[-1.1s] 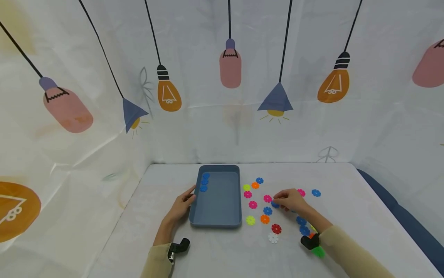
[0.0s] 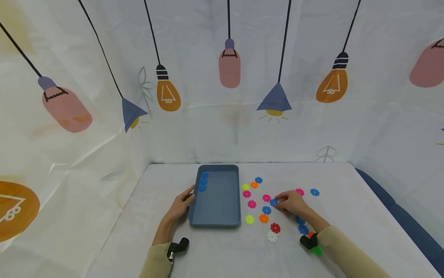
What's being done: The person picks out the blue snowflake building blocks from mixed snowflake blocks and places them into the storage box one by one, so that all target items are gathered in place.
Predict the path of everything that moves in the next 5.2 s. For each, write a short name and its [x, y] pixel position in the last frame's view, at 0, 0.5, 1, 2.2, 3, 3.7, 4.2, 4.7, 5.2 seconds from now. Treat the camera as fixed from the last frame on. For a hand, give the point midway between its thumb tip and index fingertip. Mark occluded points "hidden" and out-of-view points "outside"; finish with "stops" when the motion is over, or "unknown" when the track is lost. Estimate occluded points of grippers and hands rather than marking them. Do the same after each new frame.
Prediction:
blue snowflake block: [274, 202] [272, 202] [265, 200] [236, 193] [223, 191] [213, 192] [211, 194] [208, 195] [205, 194]
right hand: [277, 206] [276, 204] [269, 200] [239, 193] [225, 189] [214, 192] [212, 193] [208, 193] [206, 193]

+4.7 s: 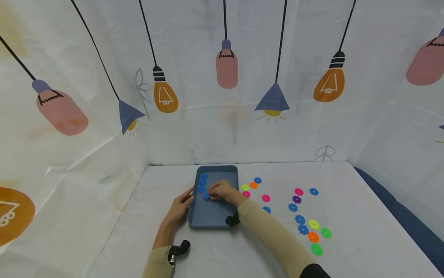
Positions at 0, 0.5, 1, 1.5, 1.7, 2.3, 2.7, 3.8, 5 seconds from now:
right hand: [207, 194] [205, 195] [203, 195] [203, 196] [203, 196] [203, 198] [202, 197] [203, 197] [216, 196]

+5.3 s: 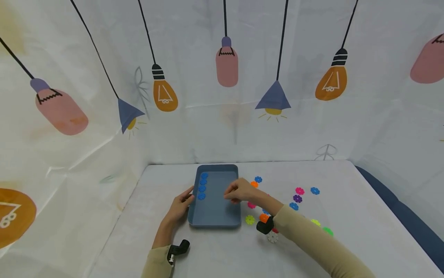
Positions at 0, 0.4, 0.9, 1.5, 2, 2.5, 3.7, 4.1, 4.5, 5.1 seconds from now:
blue snowflake block: [266, 211] [266, 211] [266, 211] [266, 211] [267, 210] [267, 209] [251, 203] [245, 200] [238, 198] [228, 197]
right hand: [225, 199] [239, 203] [258, 204] [269, 208] [270, 211] [270, 212] [252, 202] [246, 199] [239, 196] [227, 195]

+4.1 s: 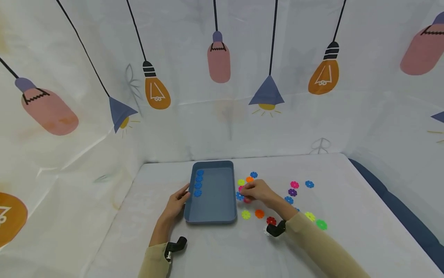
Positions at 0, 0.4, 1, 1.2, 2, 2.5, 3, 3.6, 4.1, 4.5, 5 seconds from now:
blue snowflake block: [240, 196] [233, 194] [223, 194] [219, 193] [205, 198] [200, 198] [198, 200] [196, 202] stops
right hand: [242, 195] [234, 192] [223, 191] [219, 192] [205, 196] [200, 196] [198, 198] [197, 200] stops

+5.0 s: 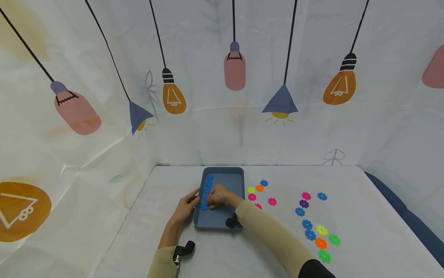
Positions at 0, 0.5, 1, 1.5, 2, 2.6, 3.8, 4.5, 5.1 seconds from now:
blue snowflake block: [300, 212] [300, 212] [300, 212] [300, 212] [300, 212] [300, 212] [300, 211] [299, 210] [284, 202]
right hand: [207, 207] [209, 205] [219, 202] [246, 196] [281, 197] [303, 206] [303, 214] [302, 214] [285, 200]

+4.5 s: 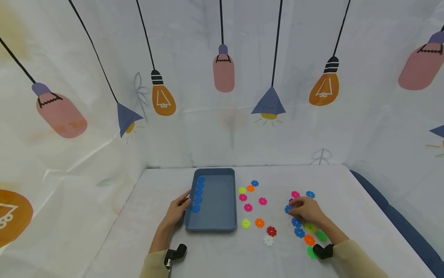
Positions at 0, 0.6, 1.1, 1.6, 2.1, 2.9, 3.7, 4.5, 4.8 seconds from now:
blue snowflake block: [289, 208] [274, 201] [256, 189] [244, 182] [233, 176] [218, 176] [213, 177] stops
right hand: [291, 213] [275, 200] [258, 188] [246, 180] [233, 175] [219, 174] [214, 174] [214, 178] [215, 179]

